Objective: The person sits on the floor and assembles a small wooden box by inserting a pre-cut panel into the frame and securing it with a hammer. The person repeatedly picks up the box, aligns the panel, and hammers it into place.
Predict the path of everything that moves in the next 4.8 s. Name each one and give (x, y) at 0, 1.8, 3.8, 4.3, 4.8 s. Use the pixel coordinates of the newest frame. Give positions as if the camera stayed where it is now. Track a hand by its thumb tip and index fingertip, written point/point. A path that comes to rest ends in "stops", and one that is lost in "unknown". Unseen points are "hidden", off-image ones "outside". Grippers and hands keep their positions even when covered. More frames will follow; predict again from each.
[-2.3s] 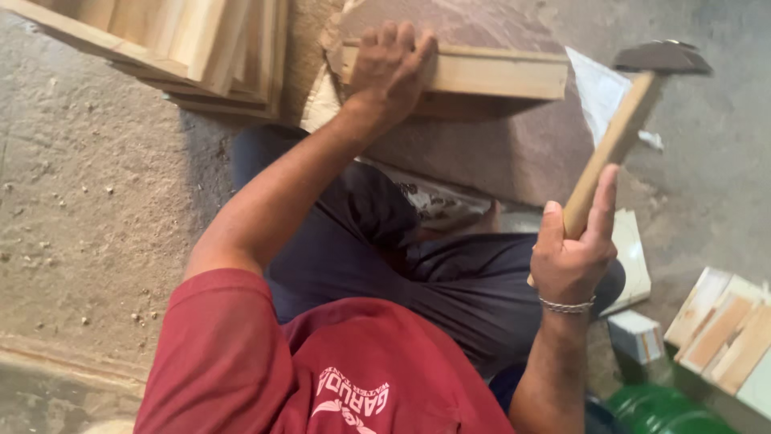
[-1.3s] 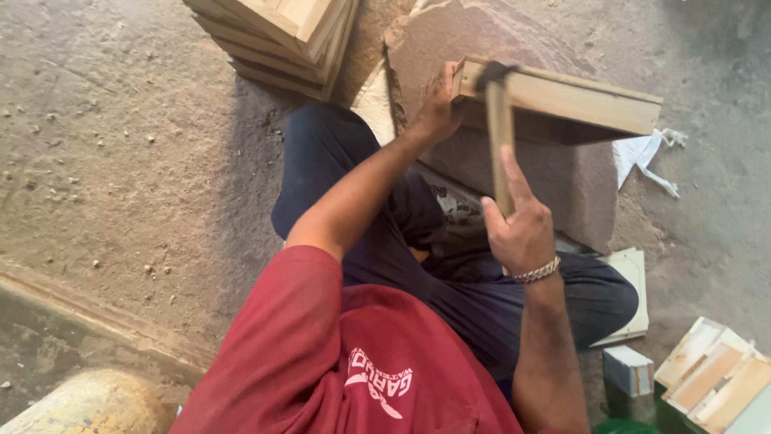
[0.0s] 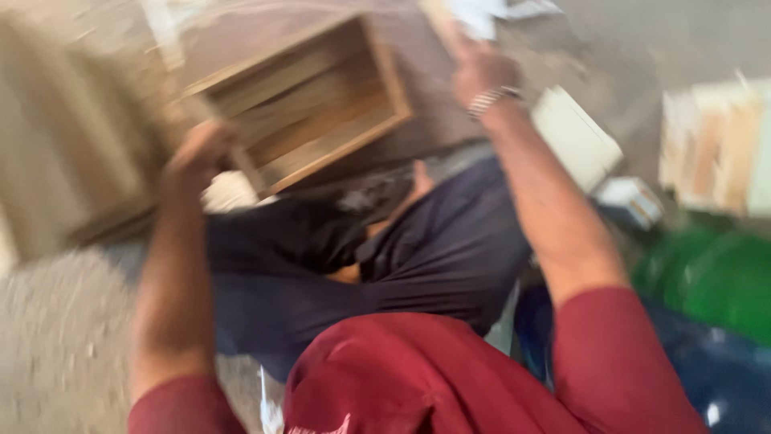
hammer with wooden handle: (443, 24) (492, 78) stops
wooden box frame: (301, 102) (329, 88) hidden hidden hidden
cream panel with border line: hidden (566, 31) (348, 111) (356, 105) (348, 97)
left hand: (229, 134)/(235, 138) (302, 119)/(291, 104) unknown
right hand: (469, 70)/(458, 27) (610, 67)/(659, 45) (425, 138)/(422, 99) (429, 120)/(428, 83) (416, 133)/(423, 92)

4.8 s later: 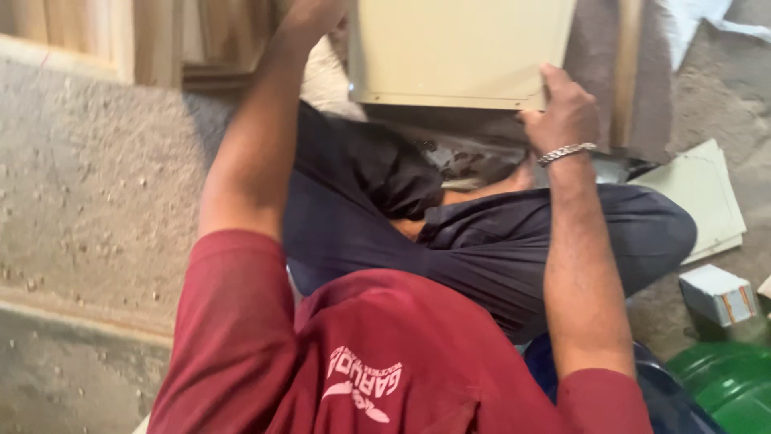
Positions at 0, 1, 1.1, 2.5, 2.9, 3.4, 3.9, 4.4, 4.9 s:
wooden box frame: hidden (419, 93) (417, 94) (499, 88) (503, 85) (502, 86) (504, 91) (526, 90) hidden
cream panel with border line: (458, 46) (464, 10) (461, 10) (503, 10) (494, 2) (482, 9) (490, 38) (501, 21) (501, 21)
right hand: (516, 110)/(544, 64) (518, 76)/(550, 64) (516, 78)/(551, 63) (592, 54)/(581, 59) (592, 68)/(587, 69) (579, 70)/(573, 75) (613, 60)/(604, 64) outside unknown

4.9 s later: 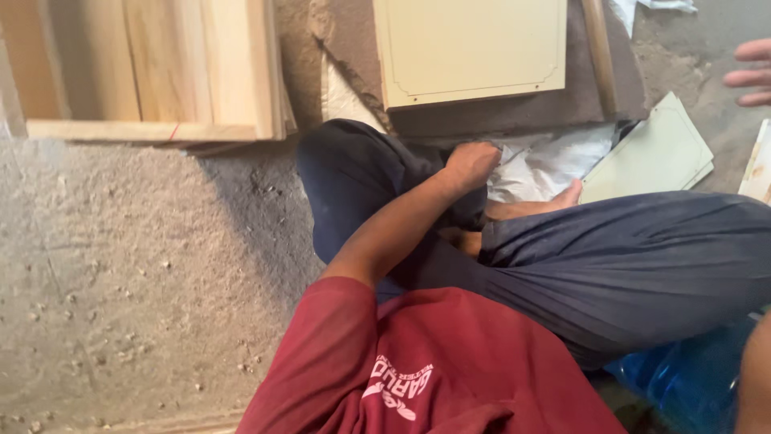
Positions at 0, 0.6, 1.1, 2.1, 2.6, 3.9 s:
hammer with wooden handle: (599, 54) (599, 54) (599, 54) (594, 20) (616, 9) outside
cream panel with border line: (472, 42) (472, 42) (454, 1) (449, 29) stops
left hand: (491, 166)/(490, 167) (524, 106)/(540, 95) outside outside outside outside

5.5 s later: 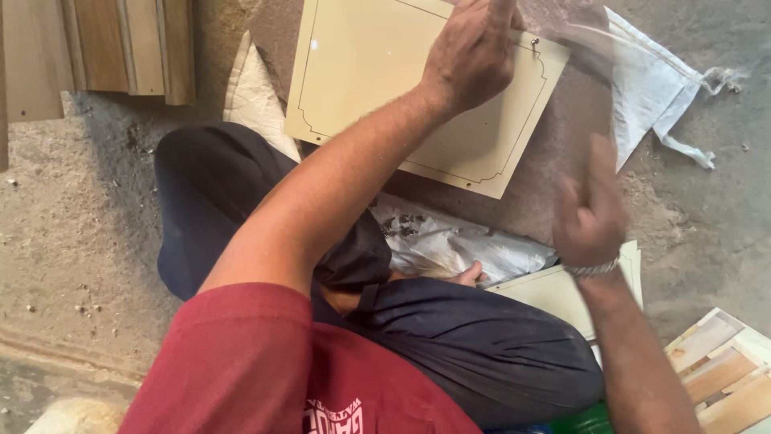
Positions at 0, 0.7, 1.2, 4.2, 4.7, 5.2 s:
hammer with wooden handle: (590, 102) (580, 109) (607, 172) (616, 124) stops
cream panel with border line: (416, 87) (416, 87) (416, 87) hidden (481, 80) (486, 79)
left hand: (501, 30)/outside (506, 28)/outside (526, 32)/outside unknown
right hand: (572, 186)/(592, 173) (571, 166)/(611, 128) (563, 200)/(575, 182) (572, 137)/(578, 122) (551, 138)/(559, 133) (552, 138)/(555, 134)

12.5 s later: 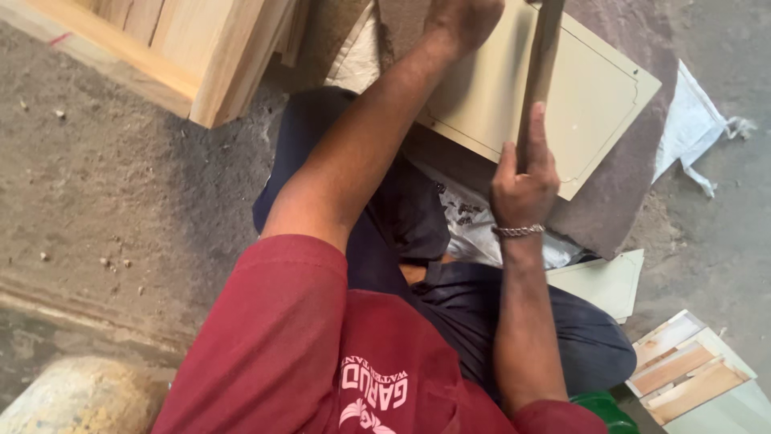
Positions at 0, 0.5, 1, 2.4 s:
hammer with wooden handle: (541, 66) (503, 222) (562, 183) (545, 212)
cream panel with border line: (548, 96) hidden hidden (631, 75)
right hand: (520, 144)/(559, 106) (479, 269)/(510, 236) (527, 221)/(566, 196) (505, 257)/(546, 229)

